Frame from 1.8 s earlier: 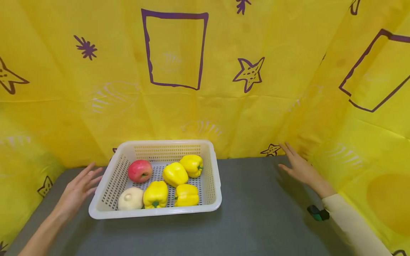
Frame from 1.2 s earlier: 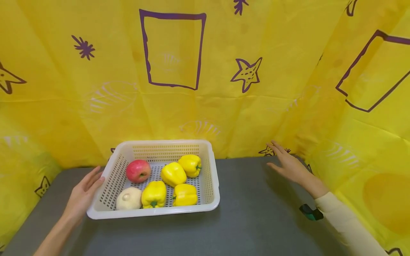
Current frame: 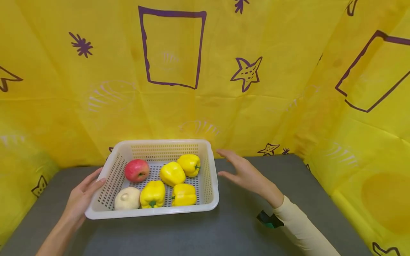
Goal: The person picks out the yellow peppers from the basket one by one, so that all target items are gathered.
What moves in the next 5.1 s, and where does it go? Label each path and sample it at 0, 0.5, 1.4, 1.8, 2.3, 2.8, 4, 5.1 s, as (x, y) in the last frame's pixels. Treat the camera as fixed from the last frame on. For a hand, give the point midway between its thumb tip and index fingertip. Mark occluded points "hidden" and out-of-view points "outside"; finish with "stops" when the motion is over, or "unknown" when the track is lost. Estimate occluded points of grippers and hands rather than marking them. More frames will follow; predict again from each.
yellow bell pepper: (184, 195) (184, 195) (184, 195) (180, 196) (180, 195) (182, 189) (218, 153) (231, 155)
right hand: (216, 165) (194, 176) (171, 198) (174, 200) (175, 199) (178, 191) (222, 156) (235, 156)

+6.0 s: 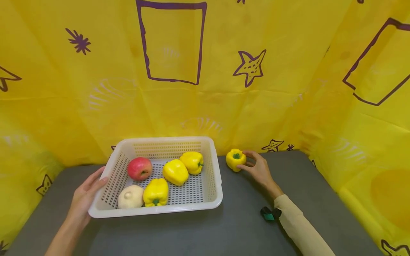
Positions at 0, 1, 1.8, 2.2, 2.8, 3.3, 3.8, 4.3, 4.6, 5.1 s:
right hand: (239, 161) (242, 159) (223, 159) (205, 166) (175, 178) (157, 191) (151, 193) (153, 195) (155, 194) (160, 192)

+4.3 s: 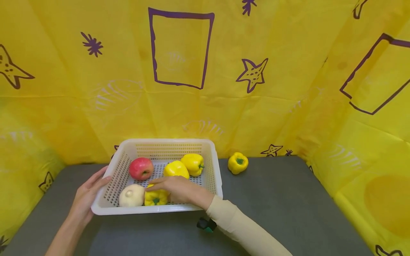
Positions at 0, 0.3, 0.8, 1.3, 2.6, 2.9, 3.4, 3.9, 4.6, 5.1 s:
yellow bell pepper: (156, 195) (159, 194) (162, 190) (172, 177) (229, 150) (240, 149) (252, 150) (259, 154) (258, 161) (259, 161)
right hand: (155, 194) (156, 194) (162, 191) (174, 178) (234, 151) (243, 150) (257, 151) (264, 153) (263, 160) (264, 159)

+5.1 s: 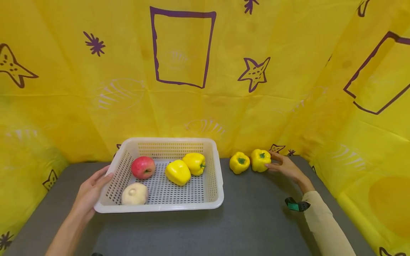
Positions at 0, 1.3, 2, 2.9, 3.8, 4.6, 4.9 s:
right hand: (266, 159) (270, 150) (252, 144) (217, 136) (182, 147) (169, 162) (168, 168)

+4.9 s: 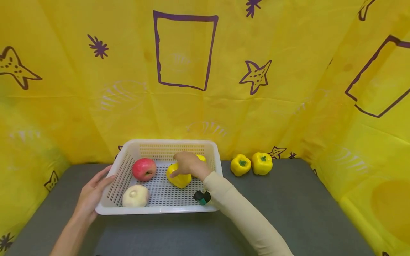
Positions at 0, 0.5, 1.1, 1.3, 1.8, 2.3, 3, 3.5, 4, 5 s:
yellow bell pepper: (179, 176) (177, 175) (176, 168) (180, 162) (189, 154) (198, 152) (220, 148) (241, 148) (268, 149) (284, 163)
right hand: (169, 169) (170, 173) (169, 165) (175, 159) (187, 152) (197, 150) (224, 147) (246, 148) (275, 150) (290, 163)

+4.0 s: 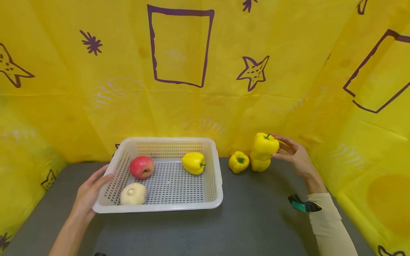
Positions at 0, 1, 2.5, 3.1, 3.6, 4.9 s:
yellow bell pepper: (265, 146) (282, 160) (280, 163) stops
right hand: (273, 147) (288, 160) (293, 152) (260, 144) (219, 146) (191, 156)

